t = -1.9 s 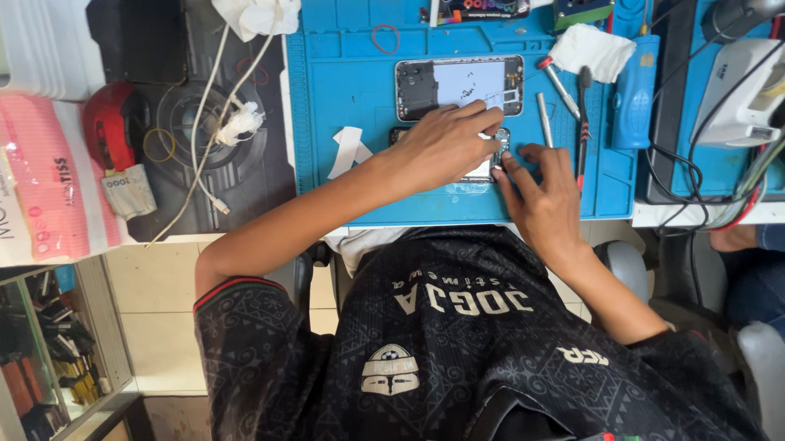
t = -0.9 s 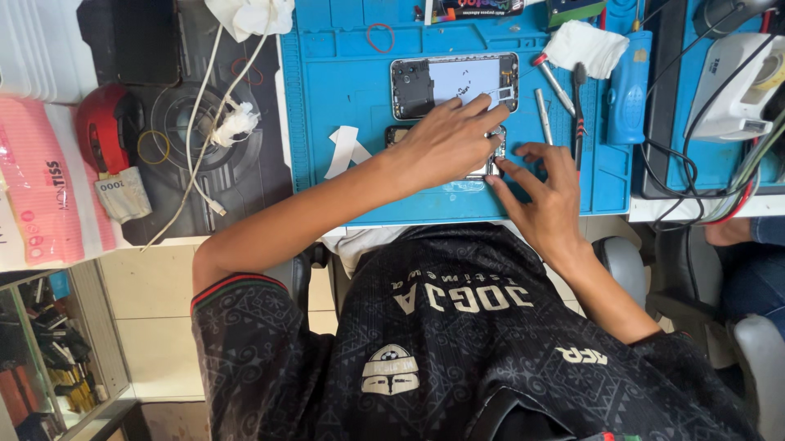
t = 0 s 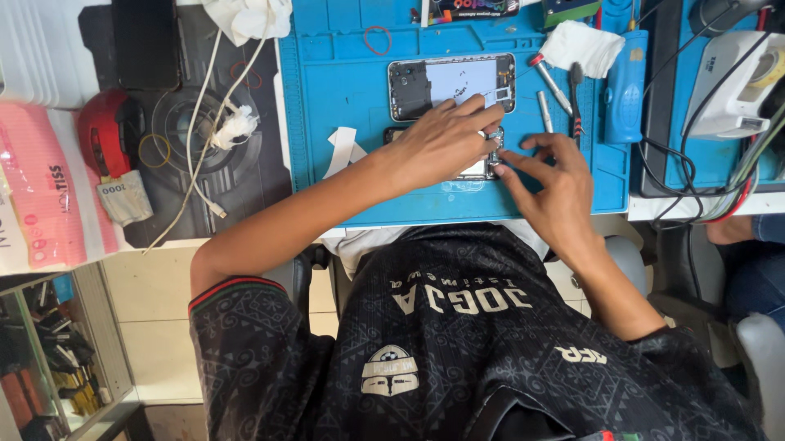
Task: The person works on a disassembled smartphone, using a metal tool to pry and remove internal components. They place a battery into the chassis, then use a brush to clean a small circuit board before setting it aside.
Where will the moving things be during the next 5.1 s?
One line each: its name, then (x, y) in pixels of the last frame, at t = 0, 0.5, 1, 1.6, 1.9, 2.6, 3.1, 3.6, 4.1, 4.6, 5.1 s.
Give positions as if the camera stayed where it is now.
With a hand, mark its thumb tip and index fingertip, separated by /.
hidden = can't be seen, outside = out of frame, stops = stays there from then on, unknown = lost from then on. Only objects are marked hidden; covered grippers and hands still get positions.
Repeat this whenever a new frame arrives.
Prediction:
left hand: (481, 158)/(485, 149) (455, 129)/(494, 124) (430, 127)/(451, 109) (406, 159)/(400, 136) (409, 166)/(412, 143) (409, 150)/(417, 130) (398, 148)/(402, 133) (402, 154)/(412, 136) (410, 159)/(415, 139) (416, 157)/(411, 140) (421, 154)/(411, 146)
right hand: (500, 172)/(507, 150) (498, 173)/(504, 150) (499, 169)/(505, 143) (492, 162)/(501, 141) (485, 158)/(488, 140) (424, 189)/(418, 160) (423, 188)/(418, 159) (424, 188)/(420, 158) stops

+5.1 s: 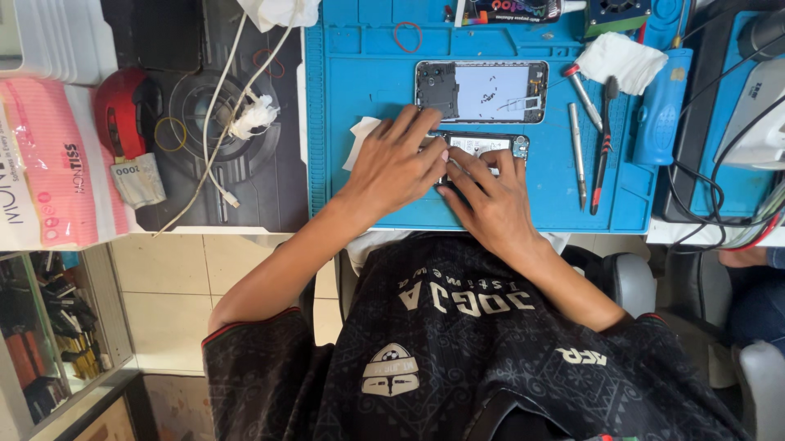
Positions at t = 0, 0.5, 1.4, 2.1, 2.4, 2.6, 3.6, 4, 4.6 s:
black plastic motherboard cover: (438, 89) (438, 89) (438, 89) (438, 89) (438, 89) (438, 89) (445, 99) (439, 96) (534, 19)
small SIM card tray: (526, 104) (526, 104) (524, 105) (555, 131) stops
left hand: (441, 156)/(432, 146) (442, 170)/(440, 150) (443, 171)/(437, 153) (438, 141)/(432, 91) (439, 113)/(441, 62) (438, 118)/(434, 63) (438, 121)/(460, 66) (443, 115)/(439, 78) (506, 26)/(496, 12)
right hand: (442, 190)/(446, 161) (462, 183)/(467, 162) (542, 114)/(542, 97) (574, 108)/(581, 104) (590, 101)/(595, 96) (634, 97)/(645, 94) (700, 59)/(701, 43) unknown

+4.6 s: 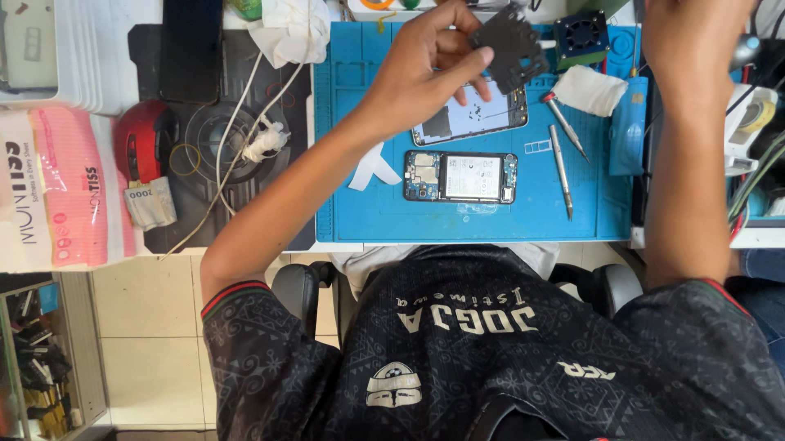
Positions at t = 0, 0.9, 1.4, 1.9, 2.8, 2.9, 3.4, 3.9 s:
black plastic motherboard cover: (510, 48) (525, 71) (529, 71) (525, 88) (521, 68) (519, 60) (519, 59) (524, 66)
black and red cleaning brush: hidden (566, 95) (550, 99) (559, 104) (549, 110) (553, 100) (546, 118) (556, 104)
left hand: (486, 56)/(477, 45) (512, 91)/(515, 47) (512, 95)/(522, 46) (501, 106)/(527, 56) (500, 60)/(517, 36) (501, 60)/(515, 35) (494, 53)/(502, 31) (503, 63)/(512, 38)

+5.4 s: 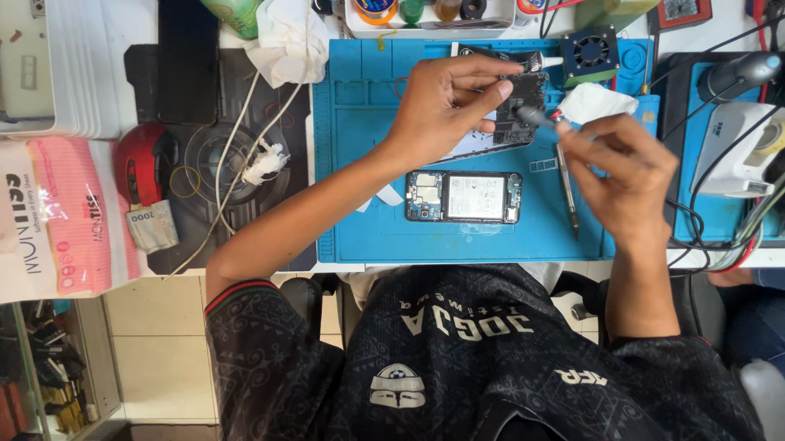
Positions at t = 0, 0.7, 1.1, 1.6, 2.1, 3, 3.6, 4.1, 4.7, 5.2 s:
black plastic motherboard cover: (520, 107) (520, 106) (522, 118) (518, 111) (515, 102) (528, 92) (528, 88) (536, 101) (547, 111) (523, 75)
black and red cleaning brush: (570, 131) (582, 126) (575, 125) (561, 136) (572, 128) (578, 100) (559, 115) (597, 103) (548, 187) (573, 138)
left hand: (506, 89)/(519, 68) (507, 86)/(521, 66) (510, 95)/(528, 73) (508, 89)/(525, 68) (501, 81)/(517, 62) (505, 94)/(525, 45) (499, 98)/(515, 38) (508, 103)/(527, 70) (513, 139)/(546, 67) (497, 112)/(533, 37)
right hand: (559, 148)/(559, 132) (569, 133)/(566, 119) (571, 124)/(573, 117) (562, 130)/(563, 120) (560, 134)/(559, 118) (559, 110)/(553, 96) (565, 109)/(557, 99) (558, 108)/(570, 99) (542, 141)/(552, 144) (535, 159)/(576, 100)

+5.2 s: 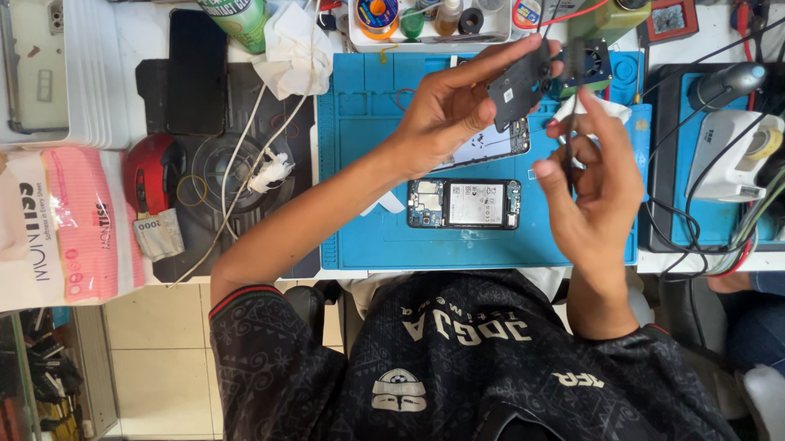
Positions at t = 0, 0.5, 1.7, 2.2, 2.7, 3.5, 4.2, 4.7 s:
black plastic motherboard cover: (520, 85) (523, 92) (521, 87) (524, 97) (521, 100) (520, 79) (504, 68) (510, 73)
black and red cleaning brush: (569, 145) (557, 138) (551, 167) (558, 162) (564, 159) (562, 167) (564, 140) (565, 132)
left hand: (496, 119)/(529, 50) (494, 131)/(528, 55) (493, 130)/(527, 54) (492, 135)/(527, 59) (498, 137)/(530, 59) (480, 120)/(525, 40) (475, 105)/(506, 24) (479, 111)/(512, 28)
right hand: (533, 165)/(571, 108) (548, 130)/(551, 109) (540, 136)/(545, 118) (545, 139)/(549, 117) (545, 140)/(548, 116) (533, 151)/(541, 127) (531, 136)/(539, 115) (536, 134)/(546, 113)

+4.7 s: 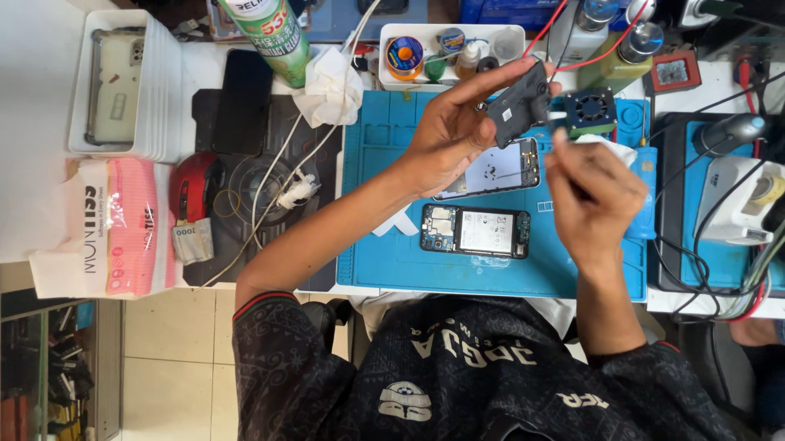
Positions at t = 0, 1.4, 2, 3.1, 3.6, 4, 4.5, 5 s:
black plastic motherboard cover: (519, 104) (520, 107) (529, 121) (536, 157) (516, 223) (511, 205) (503, 206) (513, 202)
black and red cleaning brush: (564, 152) (572, 167) (562, 179) (592, 210) stops
left hand: (491, 133)/(522, 69) (475, 129)/(528, 75) (498, 153)/(539, 88) (526, 170)/(537, 141) (491, 211)/(531, 216) (473, 202)/(526, 176) (463, 204)/(524, 188) (466, 205)/(531, 182)
right hand: (544, 161)/(552, 141) (549, 175)/(556, 154) (540, 181)/(546, 161) (575, 221)/(599, 184) (543, 219)/(532, 204) (758, 99)/(753, 94) (765, 151)/(773, 136) (717, 188)/(730, 162)

